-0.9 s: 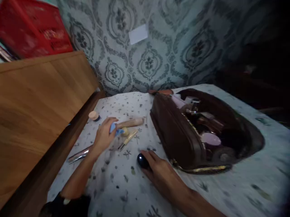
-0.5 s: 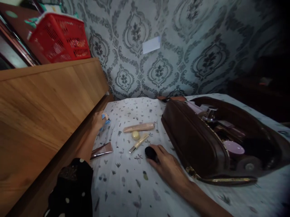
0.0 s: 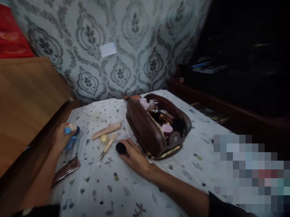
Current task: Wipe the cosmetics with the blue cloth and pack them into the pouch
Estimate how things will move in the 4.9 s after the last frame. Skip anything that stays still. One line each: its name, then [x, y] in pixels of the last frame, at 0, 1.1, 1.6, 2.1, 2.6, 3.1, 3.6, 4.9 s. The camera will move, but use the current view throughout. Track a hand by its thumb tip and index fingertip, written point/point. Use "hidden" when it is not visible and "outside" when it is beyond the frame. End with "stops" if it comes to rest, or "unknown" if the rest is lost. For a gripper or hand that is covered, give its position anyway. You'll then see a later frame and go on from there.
blue cloth: [70, 139] [108, 170] [108, 172] [102, 151] [106, 151] [110, 156] [104, 150] [107, 158]
peach jar with navy lid: [73, 129] [109, 159] [113, 158] [111, 165] [116, 156] [116, 165] [111, 166] [119, 166]
left hand: [75, 130]/[71, 124] [109, 151]/[113, 148] [106, 143]/[116, 150] [91, 143]/[99, 139] [105, 146]/[107, 143] [116, 157]/[113, 147] [106, 145]/[111, 151] [117, 162]/[116, 149]
right hand: [121, 155]/[117, 143] [115, 162]/[116, 145] [112, 165]/[117, 145] [113, 175]/[113, 146] [119, 153]/[118, 143] [114, 170]/[116, 156] [113, 171]/[114, 153] [117, 152]/[119, 158]

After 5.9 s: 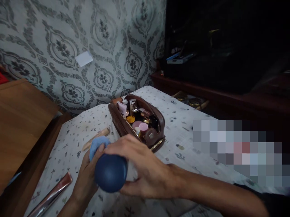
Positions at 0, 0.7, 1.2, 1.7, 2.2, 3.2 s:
blue cloth: [98, 146] [121, 140] [120, 141] [121, 139] [122, 138] [122, 141]
peach jar with navy lid: [112, 172] [138, 107] [126, 121] [126, 122] hidden hidden
brown leather cosmetics pouch: [137, 122] [140, 129] [139, 127] stops
left hand: [101, 147]/[110, 140] [115, 145]/[130, 128] [113, 145]/[130, 129] [115, 143]/[130, 128] stops
right hand: [111, 190]/[100, 156] [135, 112]/[134, 102] [132, 127]/[124, 114] [131, 127]/[123, 119] [125, 120]/[118, 105] [121, 119]/[120, 111]

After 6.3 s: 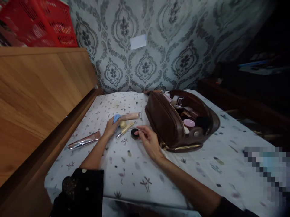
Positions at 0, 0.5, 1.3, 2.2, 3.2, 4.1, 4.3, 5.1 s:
blue cloth: [117, 118] [113, 116] [128, 134] [117, 122] [131, 134] [128, 128] [117, 124] [115, 129]
slim yellow tube with silver cap: [126, 129] [126, 129] [134, 121] [126, 132] [129, 128] [130, 131] [130, 132] [130, 129]
left hand: [120, 118]/[119, 121] [114, 115]/[114, 122] [134, 132]/[131, 136] [117, 121]/[118, 121] [132, 134]/[133, 129] [127, 129]/[129, 125] [119, 124]/[121, 118] [119, 122]/[118, 127]
right hand: [138, 130]/[135, 128] [139, 130]/[138, 127] [135, 134]/[130, 131] [128, 141]/[126, 138] [134, 136]/[130, 131] [133, 138]/[134, 138] [133, 139]/[130, 139] [132, 136]/[137, 135]

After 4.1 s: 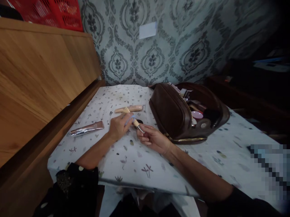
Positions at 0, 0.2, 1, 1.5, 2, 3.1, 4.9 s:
blue cloth: [133, 118] [122, 114] [120, 118] [121, 118] [120, 118] [129, 118] [122, 121]
slim yellow tube with silver cap: [135, 122] [134, 123] [135, 120] [135, 118] [135, 117] [136, 120] [141, 114]
left hand: [132, 119]/[134, 115] [124, 113]/[126, 108] [125, 111]/[123, 117] [127, 112]/[125, 116] [125, 111]/[123, 115] [133, 118]/[133, 112] [123, 112]/[123, 110]
right hand: [139, 127]/[139, 128] [138, 128]/[135, 128] [138, 125]/[142, 125] [143, 120]/[146, 130] [143, 120]/[144, 123] [142, 121]/[144, 127] [147, 123]/[149, 123]

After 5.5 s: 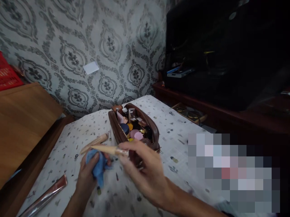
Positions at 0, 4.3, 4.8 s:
left hand: [101, 152]/[102, 147] [131, 139]/[127, 148] [132, 138]/[128, 148]

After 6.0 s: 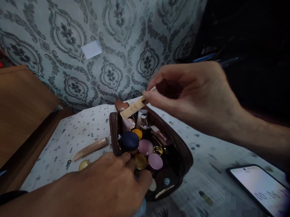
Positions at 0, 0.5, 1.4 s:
slim yellow tube with silver cap: [136, 106] [120, 116] hidden
left hand: [136, 195]/[144, 178] [145, 202]/[146, 179] [135, 195]/[145, 178]
right hand: [144, 94]/[148, 100] [120, 104]/[122, 105] [119, 119]/[120, 114]

